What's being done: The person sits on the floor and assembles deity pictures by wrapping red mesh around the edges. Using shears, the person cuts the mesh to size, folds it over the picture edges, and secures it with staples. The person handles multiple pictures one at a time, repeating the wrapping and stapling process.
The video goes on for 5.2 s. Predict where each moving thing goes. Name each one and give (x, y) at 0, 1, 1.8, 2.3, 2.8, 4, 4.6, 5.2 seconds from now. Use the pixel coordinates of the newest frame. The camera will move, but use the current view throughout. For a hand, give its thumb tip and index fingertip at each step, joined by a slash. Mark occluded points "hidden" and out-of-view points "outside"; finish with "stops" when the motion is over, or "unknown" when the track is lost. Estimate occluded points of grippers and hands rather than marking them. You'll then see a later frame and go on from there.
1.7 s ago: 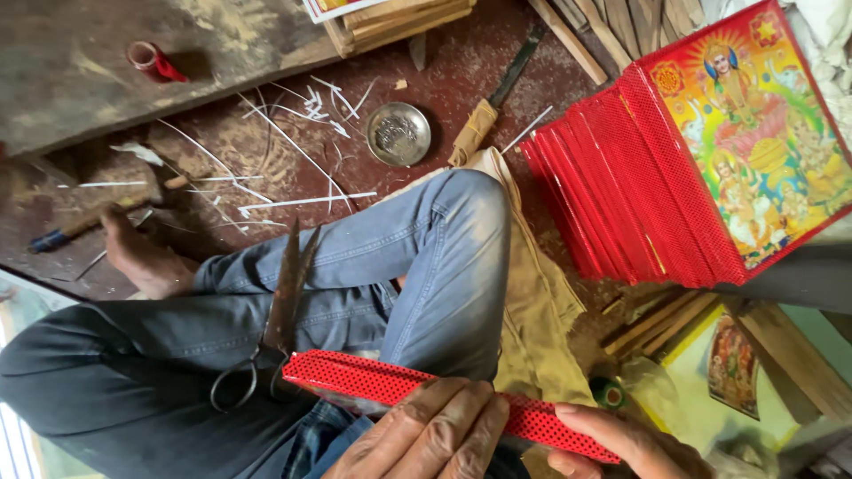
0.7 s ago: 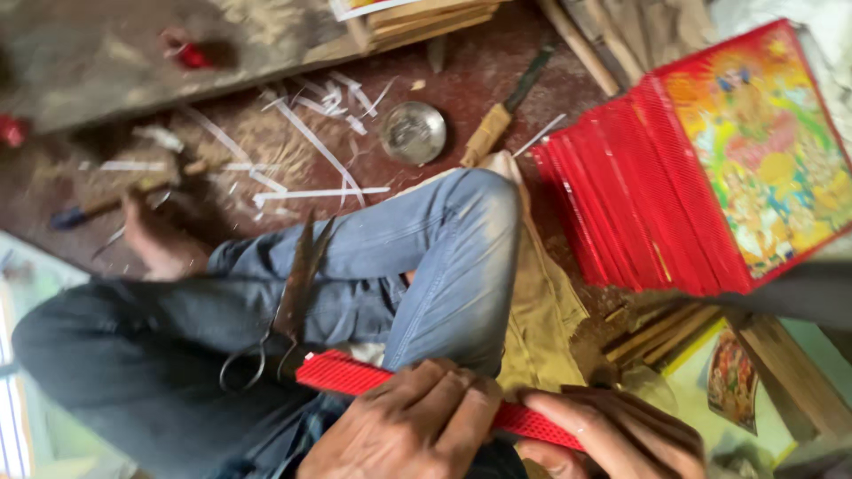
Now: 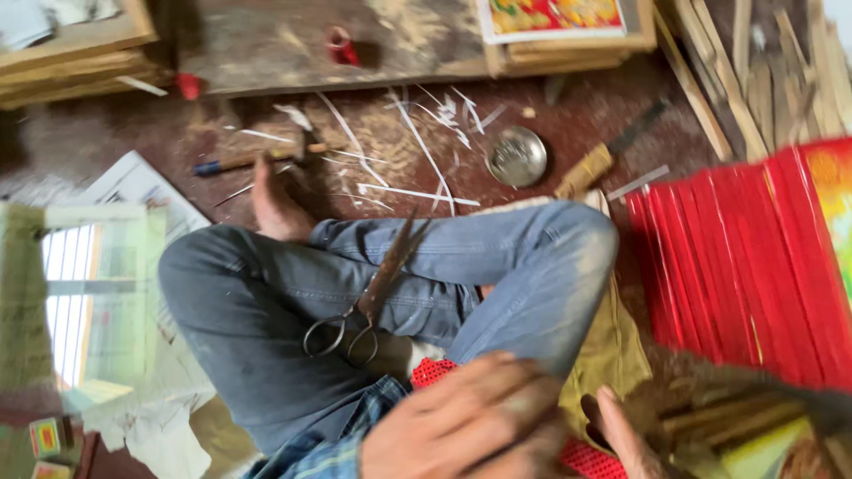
red-edged deity picture frame: (446, 379) (444, 367) (541, 385) (511, 352) (551, 380) (541, 402) (483, 316) (534, 240)
left hand: (521, 449)/(545, 404) (548, 447)/(560, 370) (518, 348)/(452, 305) (676, 414)/(716, 363) (472, 353)/(506, 319) (624, 363)/(625, 345) (405, 244)/(412, 226) (403, 231)/(408, 214)
right hand: (567, 450)/(575, 395) (582, 422)/(589, 369) (635, 360)/(658, 333) (731, 363)/(658, 322) (708, 357)/(642, 327) (684, 374)/(645, 336) (638, 286)/(616, 266) (676, 294)/(661, 278)

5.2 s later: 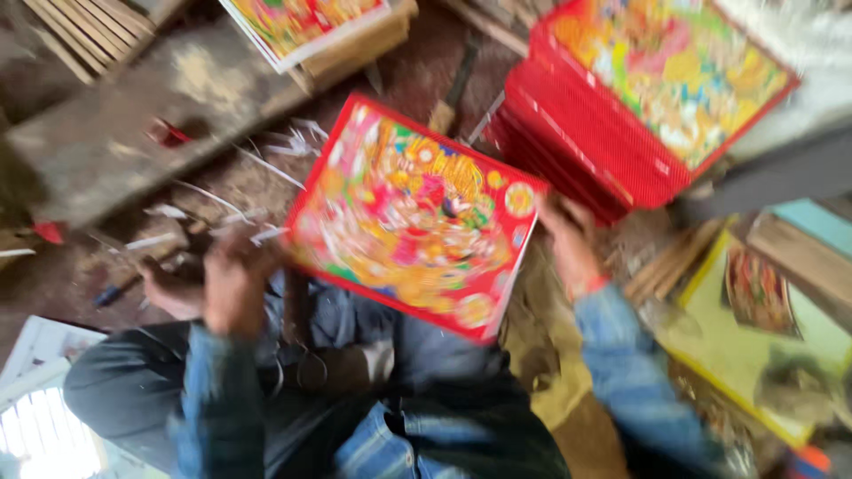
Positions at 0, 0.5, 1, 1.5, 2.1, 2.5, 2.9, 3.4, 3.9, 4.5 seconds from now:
red-edged deity picture frame: (415, 217) (454, 269) (462, 270) (478, 285) (471, 275) (460, 285) (441, 274) (432, 269) stops
roll of red mesh tape: (166, 133) (166, 133) (166, 133) (166, 133) (166, 133) (161, 125) (243, 143) (373, 312) (356, 330) (363, 286)
left hand: (280, 253)/(280, 237) (395, 384)/(395, 358) (357, 307)/(359, 294) (410, 376)/(404, 357) (172, 191)/(152, 170) (175, 154)/(167, 134) (258, 203)/(260, 186) (392, 342)/(384, 317) (372, 357)/(365, 335) (377, 318)/(366, 300)
right hand: (538, 208)/(528, 202) (499, 161)/(494, 171) (508, 172)/(505, 188) (448, 179)/(465, 170) (524, 214)/(530, 212) (491, 230)/(496, 227) (481, 215)/(495, 204) (409, 327)/(407, 299) (423, 311)/(417, 297) (435, 279)/(454, 240)

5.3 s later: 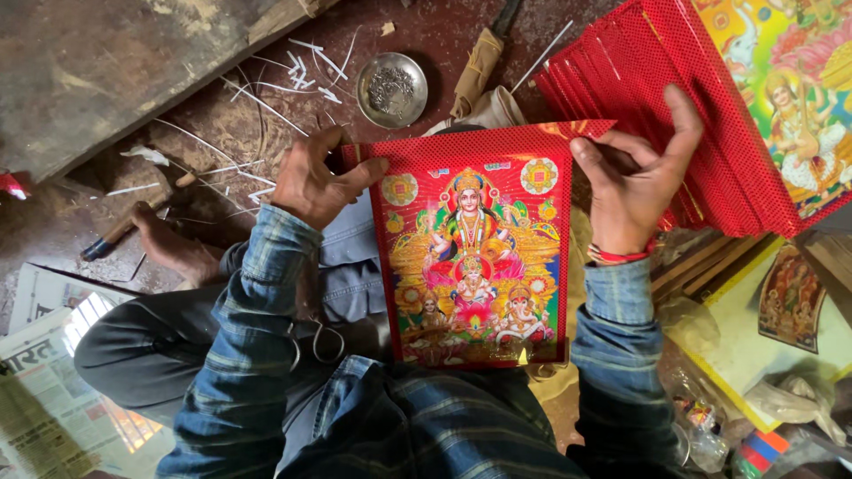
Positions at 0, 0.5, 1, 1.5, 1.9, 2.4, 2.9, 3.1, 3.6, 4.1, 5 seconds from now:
roll of red mesh tape: (346, 157) (344, 157) (345, 156) (344, 155) (346, 156) (349, 154) (336, 157) (337, 158) (341, 156) (342, 154) (328, 176)
left hand: (383, 168)/(362, 166) (385, 165)/(359, 164) (386, 165)/(361, 163) (384, 163)/(355, 167) (385, 163)/(357, 161) (384, 160)/(355, 165) (377, 162)/(342, 164) (381, 164)/(340, 164) (385, 167)/(344, 163) (369, 168)/(351, 164) (351, 184)/(332, 185)
right hand: (574, 145)/(669, 95) (571, 141)/(663, 99) (568, 141)/(658, 102) (579, 144)/(618, 112) (562, 145)/(575, 133) (560, 145)/(560, 142) (562, 145)/(564, 144) (563, 146)/(564, 144) (564, 146)/(565, 147) (562, 145)/(561, 141) (553, 111)/(544, 112)

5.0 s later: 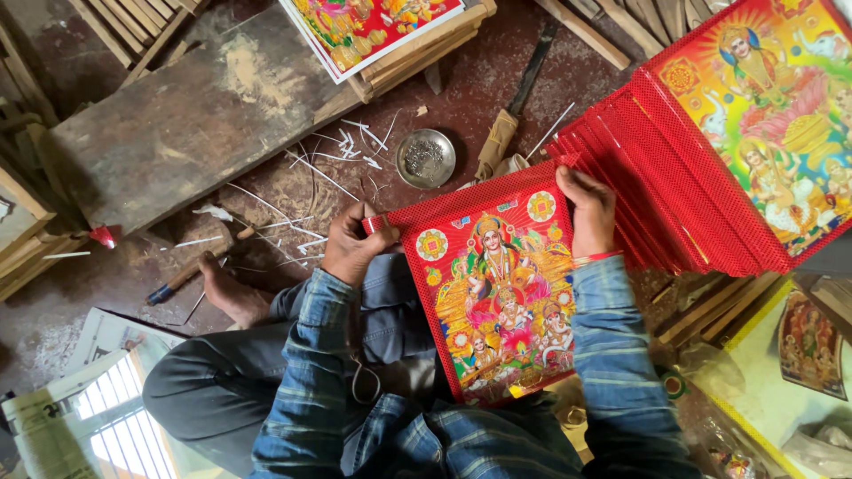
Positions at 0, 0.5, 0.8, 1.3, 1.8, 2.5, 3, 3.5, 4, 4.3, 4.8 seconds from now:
red-edged deity picture frame: (495, 290) (493, 288) (491, 289) (485, 293) (494, 282) (501, 282) (485, 297) (513, 308) (507, 319) (501, 325) (502, 331)
roll of red mesh tape: (374, 225) (372, 227) (371, 226) (365, 229) (354, 238) (353, 237) (351, 246) (409, 208) (405, 203) (407, 209) (395, 208)
left hand: (394, 231)/(377, 232) (392, 231)/(376, 233) (391, 233)/(376, 234) (383, 237)/(369, 236) (374, 242)/(359, 241) (371, 243)/(359, 242) (372, 240)/(356, 243) (424, 216)/(413, 213) (407, 215)/(407, 193) (411, 220)/(405, 193) (417, 221)/(386, 189)
right hand: (565, 173)/(557, 174) (572, 159)/(565, 157) (513, 142)/(534, 113) (477, 128)/(484, 110) (347, 187)/(345, 152) (354, 190)/(351, 165) (572, 107)/(581, 82) (590, 228)/(611, 214) (435, 173)/(441, 146) (432, 224)/(409, 187) (427, 218)/(400, 180)

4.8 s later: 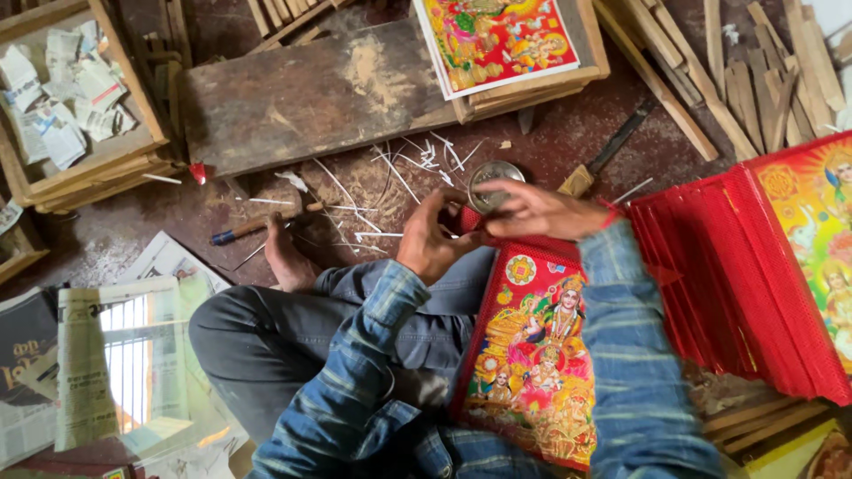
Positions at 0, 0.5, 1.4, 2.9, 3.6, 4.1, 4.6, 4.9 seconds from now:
red-edged deity picture frame: (543, 359) (556, 321) (556, 321) (556, 321) (556, 321) (556, 321) (556, 321) (574, 328)
roll of red mesh tape: (467, 220) (467, 227) (472, 229) (468, 179) (368, 118) (332, 113) stops
large metal shears: (387, 379) (384, 340) (424, 328) (424, 285) (392, 334) (367, 336) (397, 289) (397, 289)
left hand: (484, 237)/(465, 200) (385, 371)/(366, 355) (384, 379)/(393, 335) (383, 332)/(392, 293) (396, 386)/(379, 350) (381, 375)/(363, 350) (471, 229)/(474, 229) (503, 227)/(510, 230)
right hand: (495, 237)/(476, 197) (475, 231)/(451, 201) (480, 238)/(443, 197) (469, 194)/(449, 158) (358, 129)/(369, 107) (336, 139)/(356, 90) (662, 297)/(699, 284) (631, 295)/(635, 298)

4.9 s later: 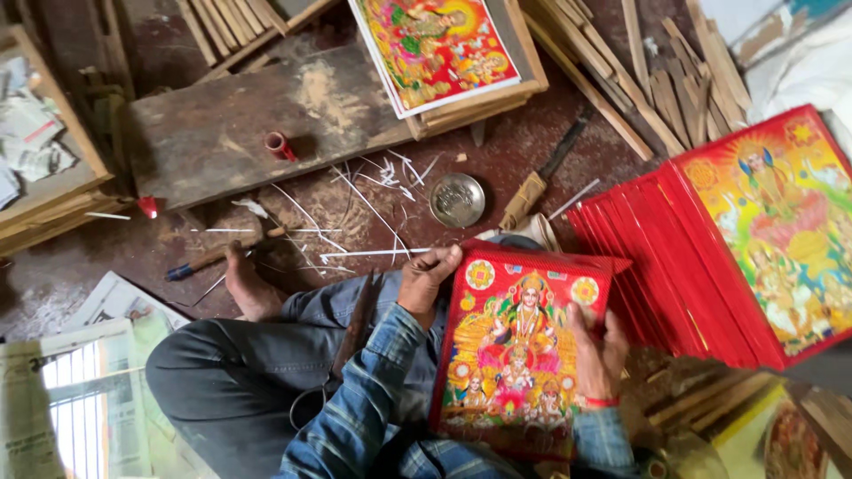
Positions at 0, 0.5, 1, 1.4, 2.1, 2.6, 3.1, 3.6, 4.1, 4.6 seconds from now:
red-edged deity picture frame: (524, 346) (516, 348) (533, 354) (558, 386) (502, 451) (455, 460) (448, 461) (426, 459) (422, 458) (434, 450)
left hand: (453, 252)/(460, 254) (428, 235)/(443, 241) (489, 251)/(489, 246) (483, 325)/(485, 321) (443, 422)/(443, 404) (434, 432)/(434, 427) (435, 435)/(431, 397) (424, 417)/(412, 374) (403, 412)/(416, 395) outside/(368, 459)
right hand: (575, 305)/(580, 307) (584, 285)/(575, 273) (580, 267)/(572, 268) (615, 346)/(622, 345) (564, 440)/(573, 405) (493, 444)/(509, 429) (506, 430)/(522, 417) (478, 428)/(509, 420) (488, 431)/(516, 427) (491, 421)/(518, 421)

